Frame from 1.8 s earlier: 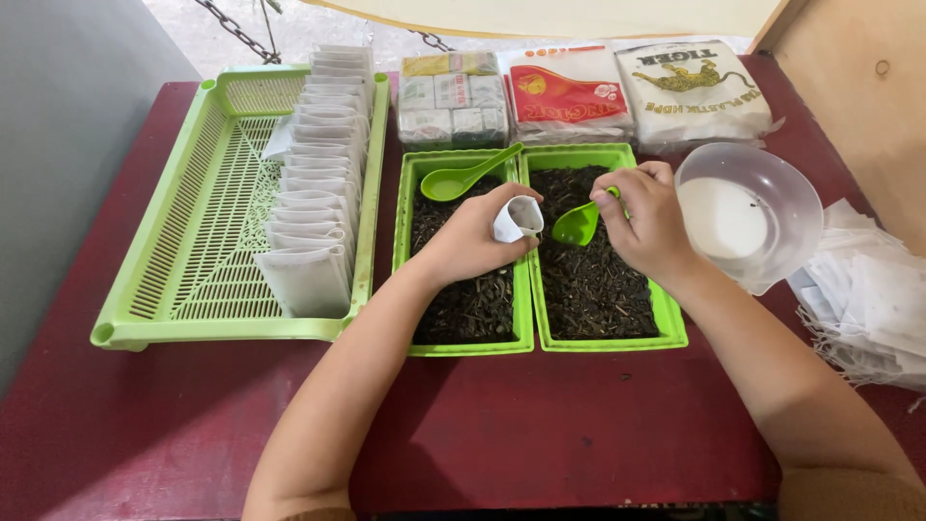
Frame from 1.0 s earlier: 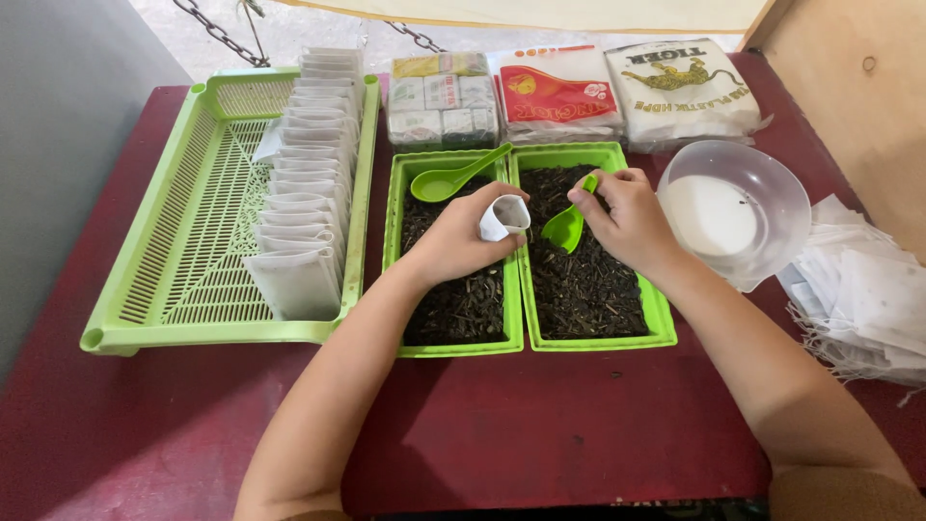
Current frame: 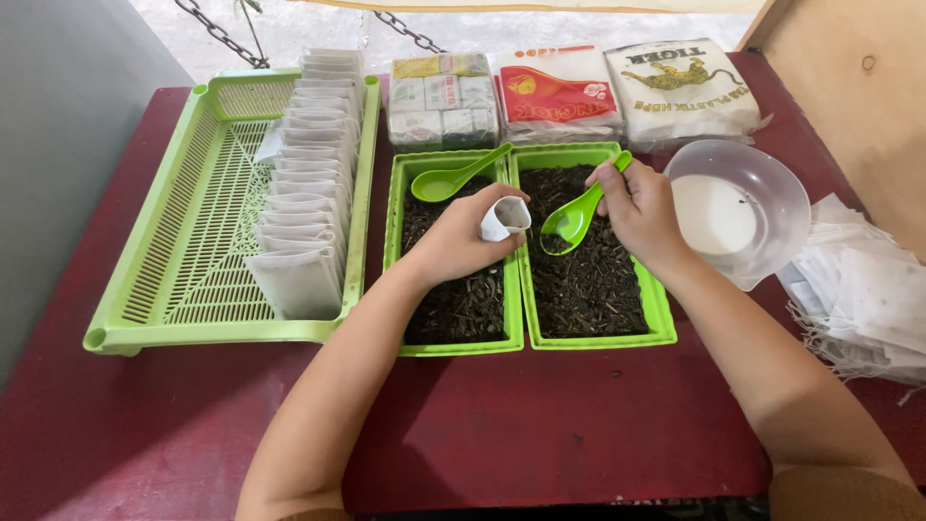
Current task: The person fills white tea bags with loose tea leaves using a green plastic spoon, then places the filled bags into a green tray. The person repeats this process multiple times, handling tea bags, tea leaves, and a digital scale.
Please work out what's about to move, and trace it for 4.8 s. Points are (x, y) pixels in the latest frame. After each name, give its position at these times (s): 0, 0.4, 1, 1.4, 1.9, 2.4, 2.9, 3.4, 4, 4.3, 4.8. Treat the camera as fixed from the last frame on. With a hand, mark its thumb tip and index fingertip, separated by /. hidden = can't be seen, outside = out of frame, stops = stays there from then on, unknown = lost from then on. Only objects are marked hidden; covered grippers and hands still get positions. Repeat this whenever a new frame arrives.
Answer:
white tea bag: (505, 219) (506, 219) (506, 219) (506, 219) (507, 219) (507, 219) (506, 220) (505, 218) (501, 221) (501, 220) (481, 216)
green plastic spoon: (582, 208) (583, 194) (583, 186) (583, 185) (585, 185) (588, 183) (588, 181) (592, 178) (553, 195) (554, 198) (577, 191)
left hand: (521, 241)/(527, 196) (522, 243)/(527, 198) (520, 242)/(526, 199) (521, 242)/(527, 198) (521, 242)/(527, 198) (522, 243)/(528, 198) (520, 244)/(526, 199) (519, 242)/(525, 199) (519, 238)/(525, 204) (521, 239)/(527, 196) (482, 176)/(509, 160)
right hand: (603, 166)/(589, 187) (615, 158)/(596, 173) (613, 156)/(595, 166) (619, 153)/(599, 164) (621, 154)/(604, 167) (625, 154)/(608, 167) (630, 150)/(611, 162) (636, 146)/(615, 161) (575, 216)/(561, 199) (570, 226)/(560, 206) (597, 178)/(587, 182)

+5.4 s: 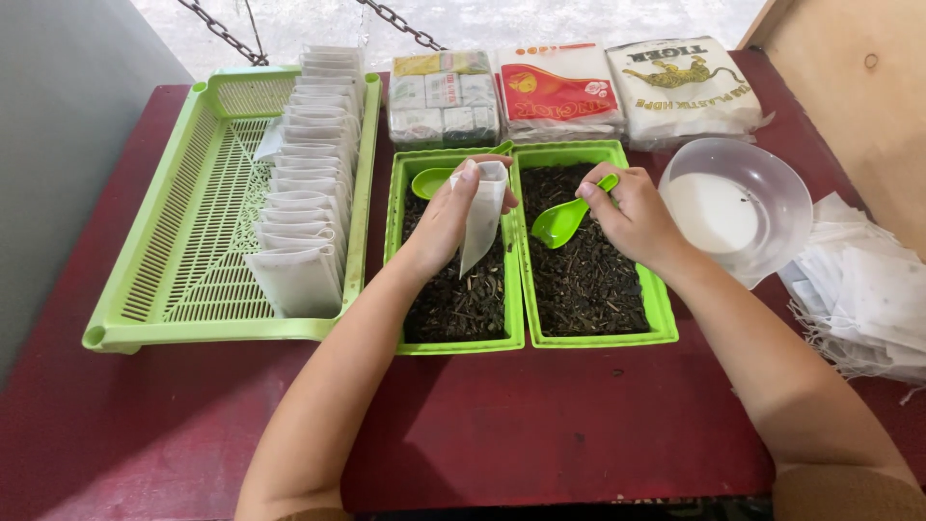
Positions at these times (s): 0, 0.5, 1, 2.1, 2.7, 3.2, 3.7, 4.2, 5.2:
white tea bag: (483, 214) (483, 219) (534, 192) (537, 217) (527, 203) (525, 203) (520, 195) (556, 217) (542, 188)
green plastic spoon: (572, 214) (592, 196) stops
left hand: (470, 166)/(510, 163) (434, 152)/(522, 155) (538, 235)/(537, 183) (534, 259)/(538, 208) (532, 226)/(532, 204) (532, 227)/(522, 200) (538, 246)/(536, 200) (533, 251)/(535, 211) (528, 240)/(525, 208)
right hand: (584, 183)/(579, 196) (573, 180)/(580, 165) (548, 214)/(553, 209) (545, 240)/(557, 221) (538, 247)/(533, 222) (537, 244)/(533, 223) (544, 233)/(545, 226) (539, 244)/(541, 215) (545, 239)/(542, 210)

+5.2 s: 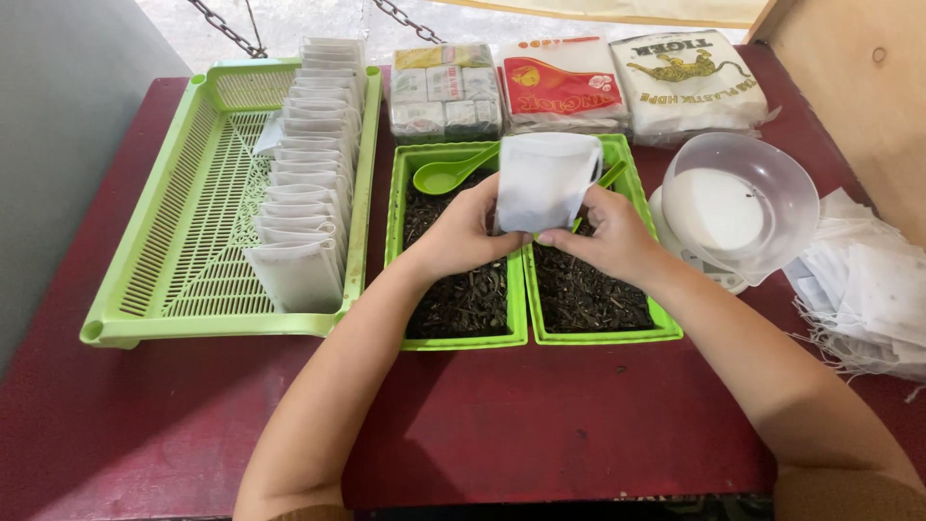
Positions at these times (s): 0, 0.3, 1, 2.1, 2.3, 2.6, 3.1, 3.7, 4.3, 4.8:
white tea bag: (546, 182) (553, 184) (543, 231) (536, 229) stops
left hand: (530, 236)/(528, 203) (529, 230)/(529, 197) (525, 232)/(531, 210) (527, 228)/(529, 198) (530, 228)/(528, 196) (531, 233)/(533, 199) (530, 241)/(534, 207) (527, 244)/(534, 213) stops
right hand: (548, 235)/(545, 205) (547, 235)/(538, 206) (543, 232)/(549, 213) (551, 224)/(553, 210) (547, 224)/(552, 212) (548, 227)/(553, 213) (542, 237)/(544, 228) (541, 239)/(546, 231) (541, 239)/(549, 236) (538, 240)/(546, 240)

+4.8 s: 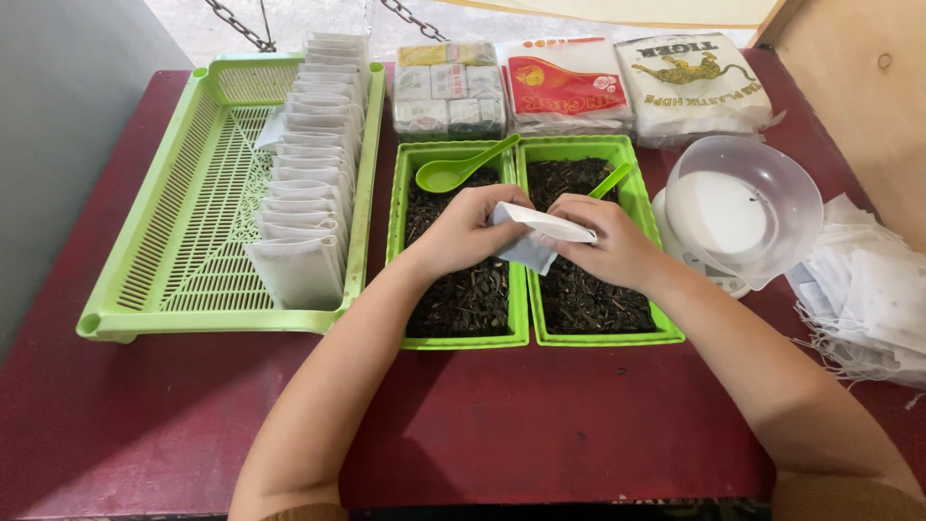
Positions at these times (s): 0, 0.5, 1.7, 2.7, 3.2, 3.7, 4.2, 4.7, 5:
white tea bag: (538, 233) (543, 215) (544, 216) (546, 210) (548, 205) (548, 208) (550, 205) (554, 192) (559, 187)
left hand: (525, 224)/(534, 218) (527, 195)/(514, 225) (533, 231)/(536, 212) (538, 221)/(537, 210) (535, 226)/(536, 214) (540, 243)/(542, 216) (536, 243)/(537, 214) (537, 231)/(534, 207) (541, 229)/(535, 216)
right hand: (542, 241)/(549, 240) (543, 239)/(535, 230) (548, 224)/(536, 217) (551, 227)/(536, 210) (559, 206)/(544, 217) (558, 204)/(555, 225) (549, 221)/(540, 222) (537, 244)/(528, 231) (545, 240)/(536, 227)

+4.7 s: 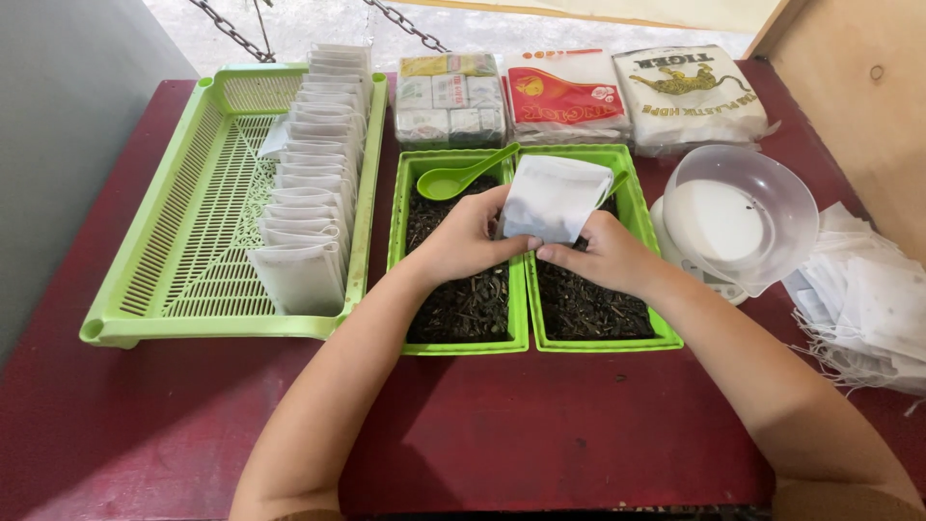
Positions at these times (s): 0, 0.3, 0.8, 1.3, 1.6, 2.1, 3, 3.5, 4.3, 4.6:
white tea bag: (553, 200) (558, 195) (559, 197) (563, 241) (559, 241) (563, 239) (557, 209) (534, 198) (536, 187) (539, 200)
left hand: (537, 238)/(534, 215) (540, 236)/(535, 223) (541, 233)/(533, 231) (531, 230)/(528, 234) (530, 229)/(537, 236) (526, 226)/(532, 236) (547, 259)/(535, 218) (536, 226)/(528, 225) (524, 206)/(508, 182) (519, 209)/(503, 201)
right hand: (537, 251)/(527, 238) (545, 247)/(536, 234) (546, 244)/(538, 231) (551, 256)/(556, 247) (563, 259)/(562, 241) (559, 238)/(550, 228) (561, 231)/(556, 241) (545, 231)/(563, 225) (557, 223)/(580, 194) (557, 216)/(561, 197)

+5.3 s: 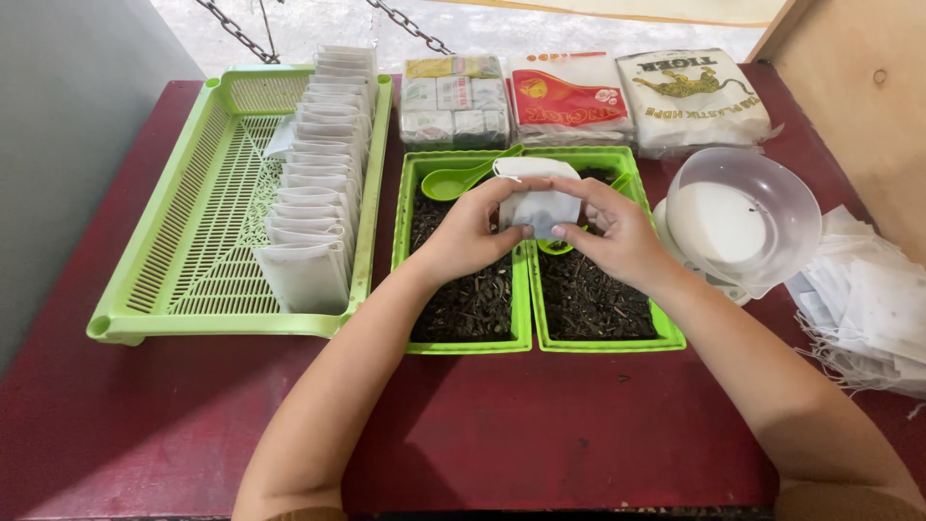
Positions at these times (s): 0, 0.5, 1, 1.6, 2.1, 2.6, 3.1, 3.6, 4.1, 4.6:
white tea bag: (538, 201) (542, 201) (543, 201) (552, 183) (531, 187) (530, 198) (647, 206) (775, 195) (759, 178) (758, 178)
left hand: (536, 229)/(540, 187) (535, 240)/(545, 191) (531, 237)/(541, 167) (526, 219)/(533, 195) (545, 232)/(535, 195) (517, 209)/(521, 203) (631, 205)/(634, 200) (730, 203)/(732, 188) (713, 187)/(732, 129) (714, 189)/(721, 143)
right hand: (553, 230)/(551, 176) (548, 241)/(536, 215) (550, 236)/(543, 195) (561, 225)/(570, 154) (563, 240)/(566, 161) (562, 231)/(545, 189) (648, 198)/(646, 178) (811, 179)/(811, 186) (788, 156)/(789, 148) (814, 135)/(825, 108)

